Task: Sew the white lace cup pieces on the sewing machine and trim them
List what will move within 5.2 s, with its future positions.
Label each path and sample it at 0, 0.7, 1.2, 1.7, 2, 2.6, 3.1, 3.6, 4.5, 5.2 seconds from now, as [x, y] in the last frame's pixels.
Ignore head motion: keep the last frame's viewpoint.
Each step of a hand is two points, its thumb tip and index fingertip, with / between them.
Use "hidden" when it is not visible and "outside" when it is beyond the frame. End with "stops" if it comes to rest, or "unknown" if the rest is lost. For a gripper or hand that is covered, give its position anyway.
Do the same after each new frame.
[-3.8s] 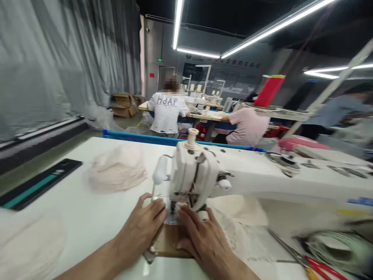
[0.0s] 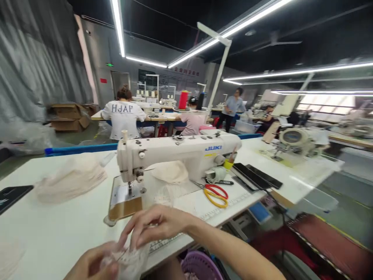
white lace cup piece: [127, 261] outside outside outside outside outside outside outside outside outside
sheer cream fabric piece: [164, 197] [164, 197] [164, 197] [162, 236] outside outside outside hidden hidden hidden
right hand: [146, 251]/[143, 250] [144, 274]/[147, 217] [155, 260]/[143, 240] [163, 278]/outside outside outside outside outside outside outside

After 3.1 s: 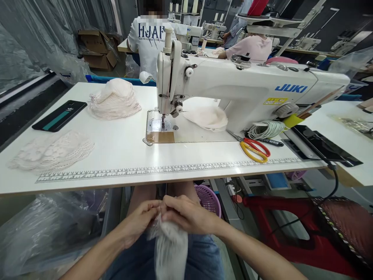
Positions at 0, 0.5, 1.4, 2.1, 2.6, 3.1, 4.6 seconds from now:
white lace cup piece: [156, 224] [161, 216] [155, 226] [148, 228] [153, 229] [154, 235] [157, 239]
left hand: [168, 208]/[168, 212] [170, 213]/[173, 208] [147, 222]/[147, 201] [151, 215]/[146, 228] [149, 233]/[147, 238] [147, 237]/[149, 248] [149, 251]/[158, 251]
right hand: [164, 220]/[169, 222] [162, 205]/[163, 207] [159, 214]/[158, 214] [151, 251]/[148, 211] [161, 230]/[161, 222] [164, 228]/[166, 225] [165, 242]/[167, 233]

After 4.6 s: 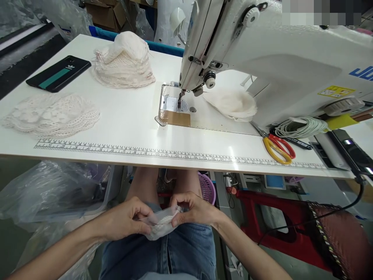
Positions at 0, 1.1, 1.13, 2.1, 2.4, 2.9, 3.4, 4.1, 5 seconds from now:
white lace cup piece: [163, 222] [164, 220] [164, 220] [163, 220] [163, 220] [165, 221] [168, 222] [178, 220] [183, 222]
left hand: [155, 233]/[163, 233] [155, 234]/[157, 230] [157, 235]/[158, 229] [161, 225]/[153, 230] [160, 223]/[153, 231] [162, 225]/[152, 230] [163, 230]/[162, 234] [170, 230]/[166, 234] [169, 229]/[176, 230]
right hand: [172, 227]/[173, 217] [165, 222]/[165, 216] [164, 222]/[164, 216] [167, 231]/[166, 222] [167, 228]/[166, 222] [167, 227]/[168, 221] [175, 225]/[171, 219] [184, 217]/[182, 213] [192, 217]/[189, 212]

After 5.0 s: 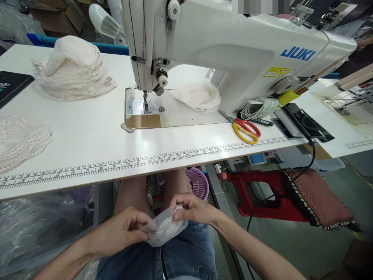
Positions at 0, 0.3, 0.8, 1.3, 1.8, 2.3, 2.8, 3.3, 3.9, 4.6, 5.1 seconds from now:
white lace cup piece: [166, 227] [167, 228] [164, 234] [168, 230] [166, 233] [163, 232] [165, 232] [163, 233] [158, 231] stops
left hand: [152, 240]/[160, 238] [162, 242]/[164, 236] [159, 241]/[159, 245] [164, 241]/[161, 238] [165, 234]/[159, 239] [155, 240]/[154, 242] [154, 247]/[155, 247] [147, 251]/[155, 248] [141, 247]/[158, 236] [156, 244]/[150, 241] [155, 237]/[148, 242]
right hand: [173, 220]/[172, 215] [168, 226]/[167, 219] [168, 241]/[164, 228] [166, 236]/[166, 228] [167, 237]/[165, 232] [178, 223]/[177, 218] [177, 222]/[178, 215] [178, 220]/[180, 213] [177, 217]/[178, 212] [168, 227]/[168, 220] [164, 236]/[160, 225]

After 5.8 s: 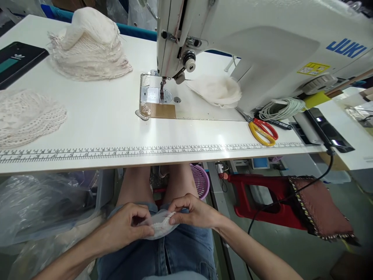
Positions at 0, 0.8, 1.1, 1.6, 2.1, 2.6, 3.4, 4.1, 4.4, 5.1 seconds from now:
white lace cup piece: [160, 225] [163, 222] [162, 223] [164, 221] [161, 221] [162, 218] [161, 219] [238, 169] [310, 203] [204, 207]
sheer cream fabric piece: hidden hidden hidden hidden hidden hidden hidden [176, 150] [229, 93] [226, 105]
left hand: [155, 231]/[148, 238] [155, 227]/[159, 232] [152, 229]/[155, 233] [160, 224]/[157, 229] [156, 222]/[152, 227] [162, 220]/[156, 226] [163, 217]/[154, 224] [235, 101]/[199, 122] [264, 102]/[240, 97] [216, 190]/[200, 200]
right hand: [169, 225]/[165, 221] [173, 220]/[170, 217] [170, 221]/[168, 217] [168, 219]/[167, 215] [172, 222]/[170, 214] [169, 217]/[172, 203] [167, 225]/[169, 209] [274, 153]/[255, 156] [309, 162]/[285, 163] [220, 202]/[214, 194]

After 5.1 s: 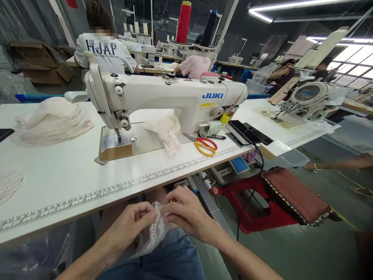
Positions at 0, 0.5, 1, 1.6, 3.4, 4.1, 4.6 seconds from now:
white lace cup piece: [153, 229] [157, 239] [164, 219] [164, 216] [140, 190] [124, 148] [135, 144]
left hand: [159, 209]/[154, 224] [167, 217]/[156, 231] [168, 208]/[158, 221] [169, 209]/[163, 224] [119, 189]/[114, 200] [113, 146]/[125, 149] [113, 148]/[122, 144]
right hand: [164, 219]/[162, 214] [169, 227]/[168, 237] [194, 216]/[192, 224] [168, 219]/[166, 221] [148, 183]/[158, 183] [121, 151]/[130, 149] [125, 139]/[126, 139]

